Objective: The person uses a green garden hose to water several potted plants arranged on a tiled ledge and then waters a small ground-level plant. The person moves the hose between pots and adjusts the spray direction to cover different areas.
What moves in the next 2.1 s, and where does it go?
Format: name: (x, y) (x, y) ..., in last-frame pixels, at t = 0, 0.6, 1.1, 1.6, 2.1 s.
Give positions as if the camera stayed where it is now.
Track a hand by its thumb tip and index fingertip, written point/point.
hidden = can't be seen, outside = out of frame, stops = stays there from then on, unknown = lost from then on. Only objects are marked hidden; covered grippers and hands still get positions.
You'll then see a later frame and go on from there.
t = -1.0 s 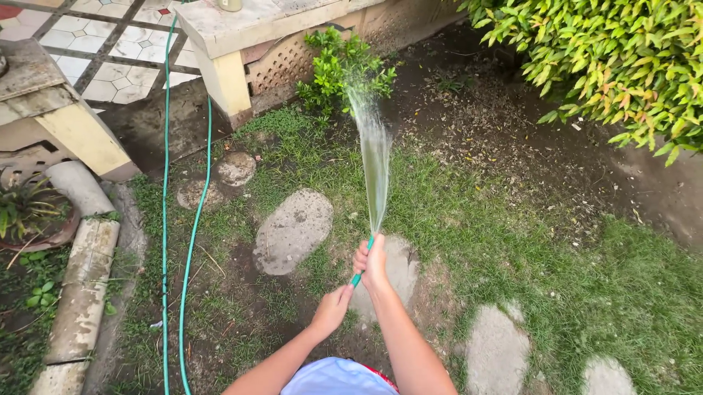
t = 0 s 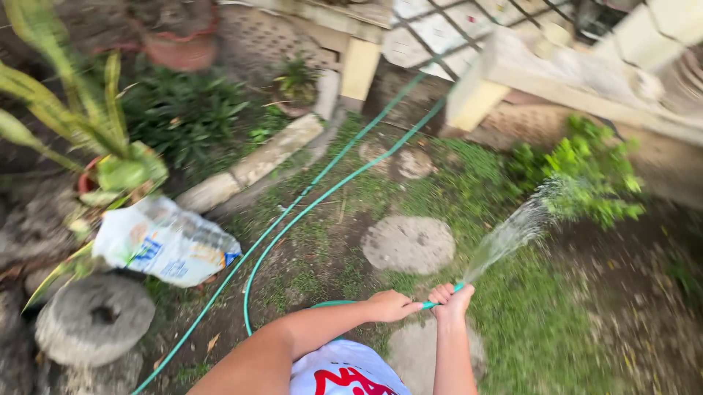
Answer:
green garden hose: (427, 305) (319, 273) (336, 214) (335, 210) (311, 216)
left hand: (419, 305)/(402, 316) (316, 281)/(317, 297) (333, 223)/(331, 241) (332, 217)/(335, 236) (309, 223)/(313, 240)
right hand: (465, 277)/(456, 291) (323, 219)/(323, 238) (336, 172)/(340, 188) (330, 168)/(334, 183) (312, 170)/(313, 187)

